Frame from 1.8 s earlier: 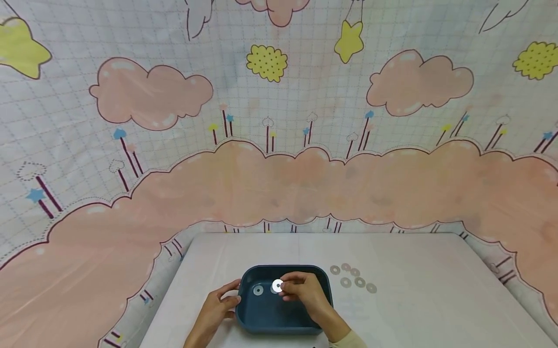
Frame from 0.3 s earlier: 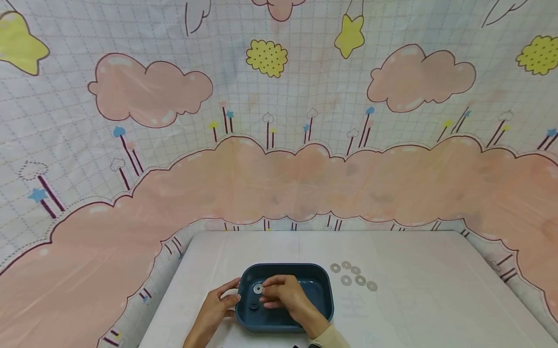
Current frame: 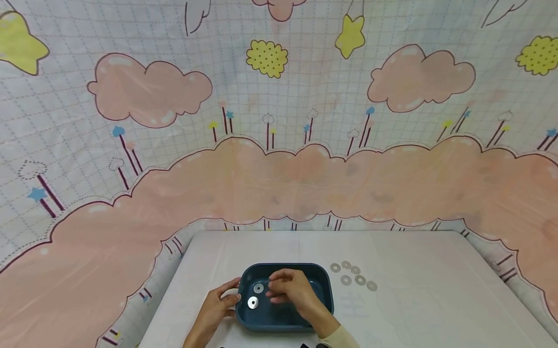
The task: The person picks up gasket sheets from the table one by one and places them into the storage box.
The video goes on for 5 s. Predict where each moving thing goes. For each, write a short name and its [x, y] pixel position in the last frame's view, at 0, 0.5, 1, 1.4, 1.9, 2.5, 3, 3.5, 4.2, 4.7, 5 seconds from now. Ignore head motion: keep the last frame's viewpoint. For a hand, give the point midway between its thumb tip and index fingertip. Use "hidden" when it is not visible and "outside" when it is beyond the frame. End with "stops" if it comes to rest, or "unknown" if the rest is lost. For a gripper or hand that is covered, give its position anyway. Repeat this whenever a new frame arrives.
right hand: [263, 281] [277, 270] [301, 264] [324, 264] [343, 262] [357, 264] [364, 273] [366, 280] stops

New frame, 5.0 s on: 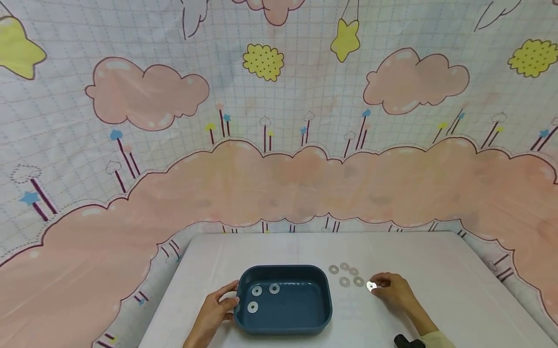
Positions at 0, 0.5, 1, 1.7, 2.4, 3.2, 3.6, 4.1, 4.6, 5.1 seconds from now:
silver metal washer gasket: [371, 286] [373, 287] [373, 282] [367, 275] [361, 275] [346, 267] [338, 269] [323, 271] [307, 274] [293, 278]
right hand: [366, 286] [370, 285] [370, 279] [363, 271] [357, 270] [342, 265] [333, 266] [318, 268] [302, 269] [288, 276]

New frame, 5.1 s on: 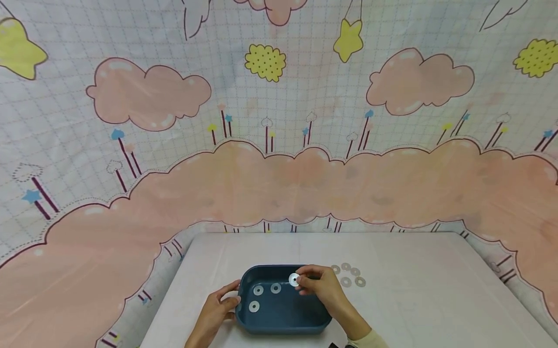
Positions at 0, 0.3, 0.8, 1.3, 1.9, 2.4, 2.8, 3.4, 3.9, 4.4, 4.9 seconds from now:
silver metal washer gasket: [295, 279] [287, 284] [276, 291] [270, 296] stops
right hand: [290, 276] [282, 280] [271, 288] [266, 293] [266, 295] [274, 286] [285, 280] [300, 275] [315, 270] [331, 269] [341, 268]

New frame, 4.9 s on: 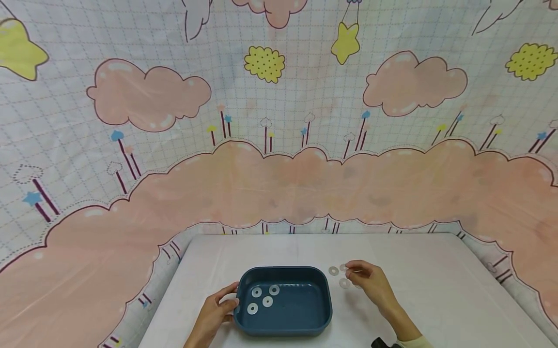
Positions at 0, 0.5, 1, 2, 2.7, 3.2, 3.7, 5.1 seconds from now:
silver metal washer gasket: [359, 282] [359, 282] [359, 282] [360, 283] [359, 282] [361, 280] [364, 279] [341, 271]
right hand: [340, 269] [349, 268] [354, 271] [356, 283] [354, 283] [358, 279] [360, 276] [337, 268]

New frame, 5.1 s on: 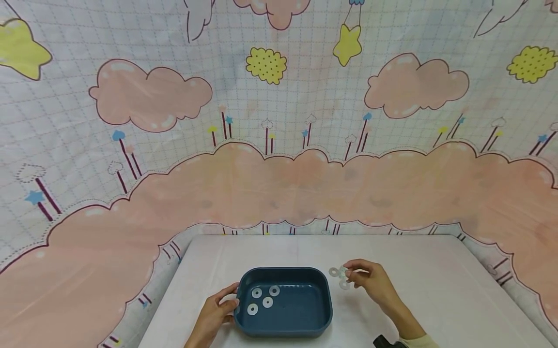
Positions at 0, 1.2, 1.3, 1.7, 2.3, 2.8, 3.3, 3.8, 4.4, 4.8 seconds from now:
silver metal washer gasket: [344, 273] [319, 275] [316, 275] [304, 278] [289, 282] [280, 291] [273, 303] [270, 309] [272, 314] [271, 317]
right hand: [339, 269] [315, 272] [312, 272] [301, 274] [286, 278] [276, 286] [269, 298] [266, 303] [267, 307] [273, 301]

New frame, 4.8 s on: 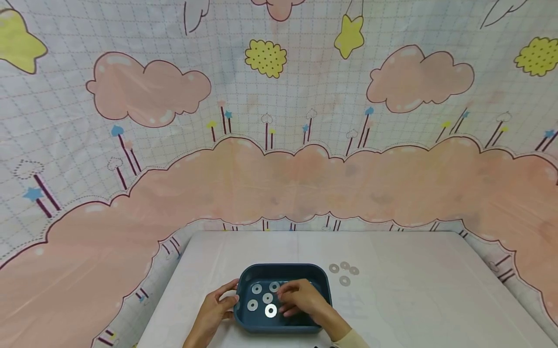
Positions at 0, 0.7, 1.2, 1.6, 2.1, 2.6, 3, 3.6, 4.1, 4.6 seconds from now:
right hand: [272, 296] [289, 281] [308, 275] [322, 272] [339, 267] [349, 262] [351, 262] [350, 266] stops

